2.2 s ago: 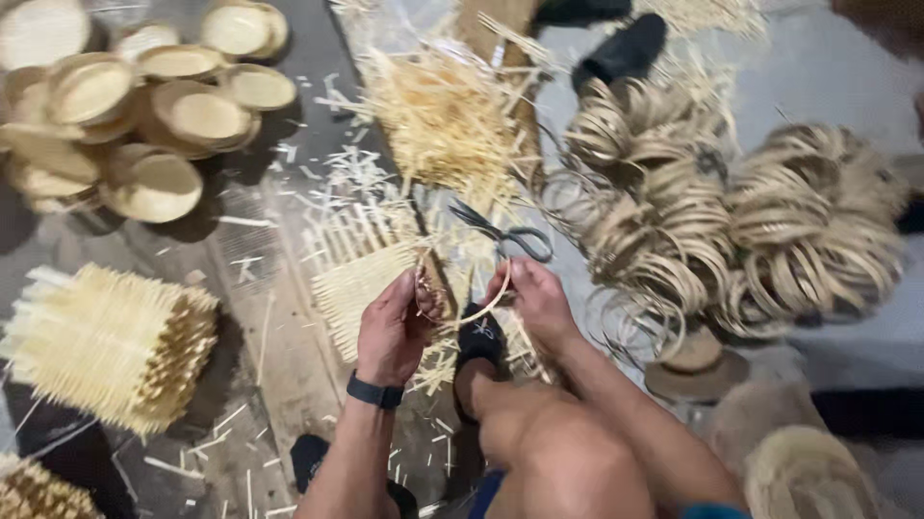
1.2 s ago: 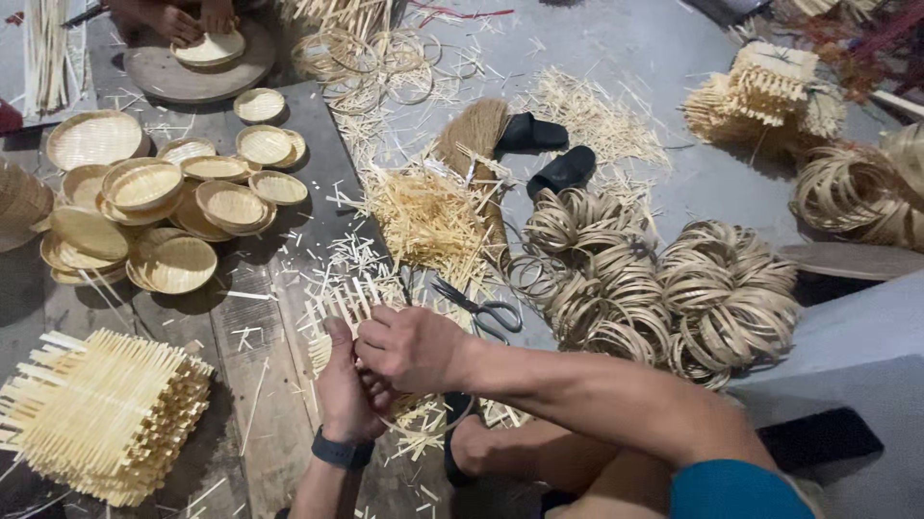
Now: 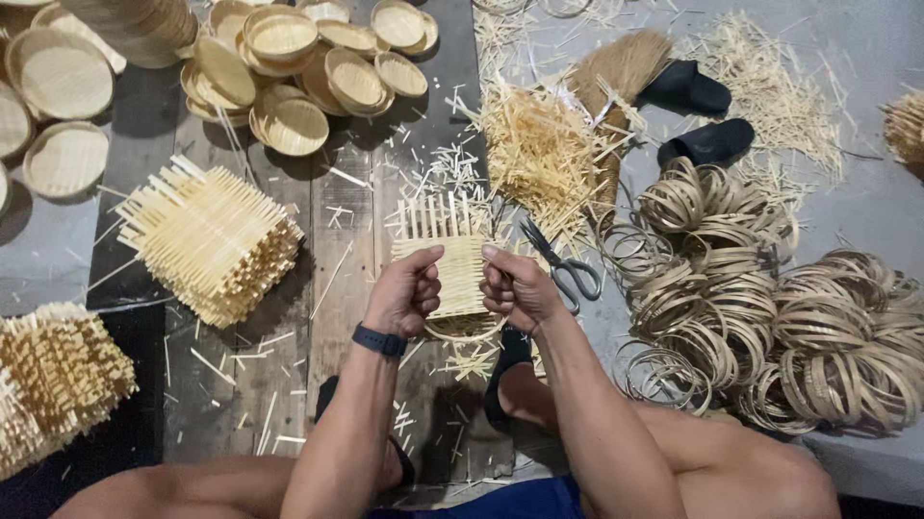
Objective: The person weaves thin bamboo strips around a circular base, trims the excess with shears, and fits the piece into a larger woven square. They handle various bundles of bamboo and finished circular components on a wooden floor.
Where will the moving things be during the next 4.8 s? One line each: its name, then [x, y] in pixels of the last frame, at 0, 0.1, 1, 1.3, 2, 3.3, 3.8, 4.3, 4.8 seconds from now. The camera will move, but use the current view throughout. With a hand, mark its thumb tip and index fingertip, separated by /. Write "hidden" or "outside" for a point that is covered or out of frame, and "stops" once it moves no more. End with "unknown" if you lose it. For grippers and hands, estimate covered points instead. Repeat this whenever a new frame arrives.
thin bamboo ring: [462, 300] [462, 300] [447, 291] [448, 286] [449, 292] [434, 291] [434, 291] [434, 297] [439, 301]
left hand: [436, 248]/[425, 271] [433, 247]/[421, 265] [393, 239]/[393, 267] [396, 240]/[396, 264] [404, 254]/[403, 277] [404, 284]/[400, 281] [398, 292]/[394, 285] [402, 294]/[396, 289] [408, 286]/[406, 286]
right hand: [491, 248]/[502, 278] [488, 249]/[501, 278] [495, 270]/[484, 295] [495, 267]/[479, 285] [482, 250]/[485, 277] [463, 279]/[468, 275] [463, 279]/[468, 274] [464, 289]/[468, 284] [463, 286]/[472, 291]

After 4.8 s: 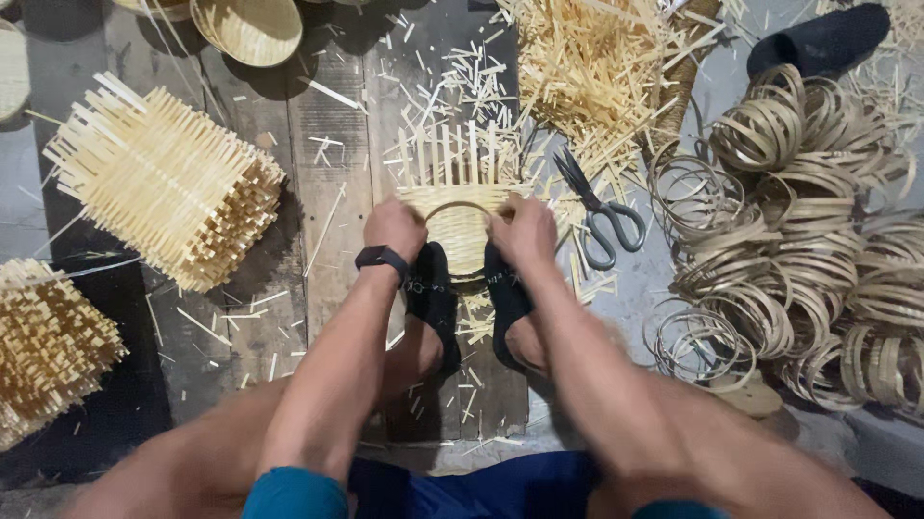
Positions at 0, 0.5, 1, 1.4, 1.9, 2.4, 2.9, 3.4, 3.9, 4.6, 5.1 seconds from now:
woven bamboo mat: [459, 228] [468, 231] [473, 227] [471, 224] [466, 235] [463, 242] [468, 210] [479, 199] [487, 197] [492, 199] [495, 195]
grey metal shears: [599, 211] [599, 211] [599, 211] [599, 211] [599, 211] [599, 211] [587, 215] [554, 262] [544, 237] [538, 233] [530, 227]
round wooden mold with block handle: hidden hidden hidden hidden hidden [446, 227] [450, 230] [464, 222] [477, 226] stops
left hand: [423, 219]/[421, 219] [456, 198]/[458, 198] [457, 195]/[457, 196] [455, 197]/[451, 200] [449, 204]/[447, 201] [430, 274]/[442, 268] [448, 259]/[452, 218] [455, 249]/[461, 206] [459, 252]/[475, 211] [465, 246]/[474, 210] [468, 240]/[450, 196]
right hand: [489, 222]/[499, 227] [455, 273]/[451, 288] [452, 270]/[448, 288] [477, 211]/[487, 223] [508, 197]/[512, 207] [633, 227]/[637, 225] [595, 258]/[608, 231] [551, 280]/[569, 268] [552, 251]/[564, 237] [560, 241]/[569, 230] [543, 242]/[563, 233]

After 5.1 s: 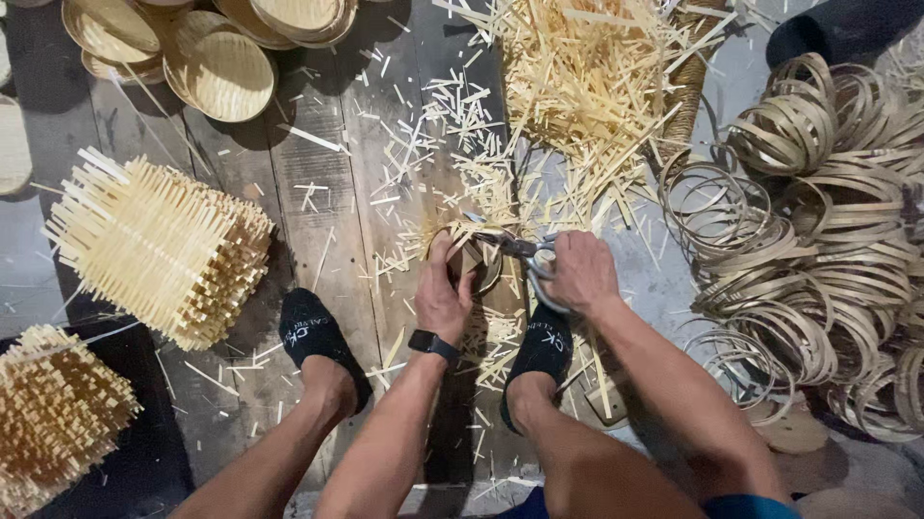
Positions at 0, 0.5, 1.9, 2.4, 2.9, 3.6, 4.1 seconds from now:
thin bamboo ring: [465, 261] [462, 262] [464, 270] [462, 272] [462, 277] [461, 265] [428, 230]
woven bamboo mat: [465, 259] [465, 262] [467, 270] [465, 272] [465, 277] [461, 265] [428, 230]
grey metal shears: [531, 252] [534, 256] [548, 258] [557, 257] [563, 255] [637, 255] [538, 344]
round wooden mold with block handle: [471, 261] [465, 262] [465, 270] [462, 270] [463, 274] [459, 266] [426, 232]
left hand: [464, 275]/[439, 234] [478, 278]/[456, 241] [468, 297]/[470, 257] [467, 299]/[475, 261] [463, 302]/[484, 270] [468, 285]/[437, 263] [440, 243]/[403, 238]
right hand: [548, 266]/[568, 254] [557, 274]/[572, 255] [566, 266]/[577, 253] [571, 268]/[579, 250] [575, 262]/[589, 257] [622, 281]/[630, 280] [565, 344]/[569, 325]

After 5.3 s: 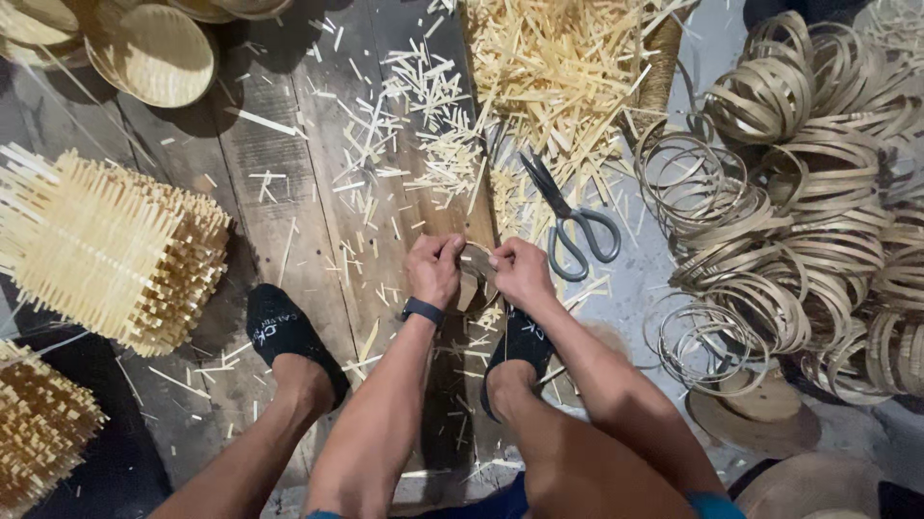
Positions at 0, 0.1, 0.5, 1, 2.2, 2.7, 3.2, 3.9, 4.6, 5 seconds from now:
thin bamboo ring: [471, 277] [469, 278] [464, 277] [450, 261] [421, 277] hidden hidden hidden hidden hidden
woven bamboo mat: [471, 277] [469, 278] [464, 277] [450, 261] [421, 277] hidden hidden hidden hidden hidden
round wooden mold with block handle: [472, 280] [469, 279] [464, 278] [450, 261] [477, 285] [475, 301] [432, 258] [453, 263] hidden hidden
woven bamboo mat: [87, 239] [87, 239] [87, 239] [87, 239] [87, 239] [87, 239] [87, 239] [92, 227] [444, 258] [440, 256]
left hand: [457, 241]/[455, 238] [444, 245]/[440, 238] [433, 274]/[431, 270] [437, 287]/[441, 281] [399, 237]/[404, 248] [297, 129]/[343, 154] [398, 264]/[384, 251] [106, 258]/[93, 240] [442, 333]/[450, 313] [404, 278]/[396, 270]
right hand: [495, 259]/[498, 258] [495, 262]/[505, 256] [496, 270]/[500, 270] [480, 278]/[481, 284] [498, 282]/[484, 280] [488, 292]/[481, 280] [452, 265]/[452, 262] [489, 269]/[481, 288] [477, 270]/[483, 264] [473, 264]/[480, 255]

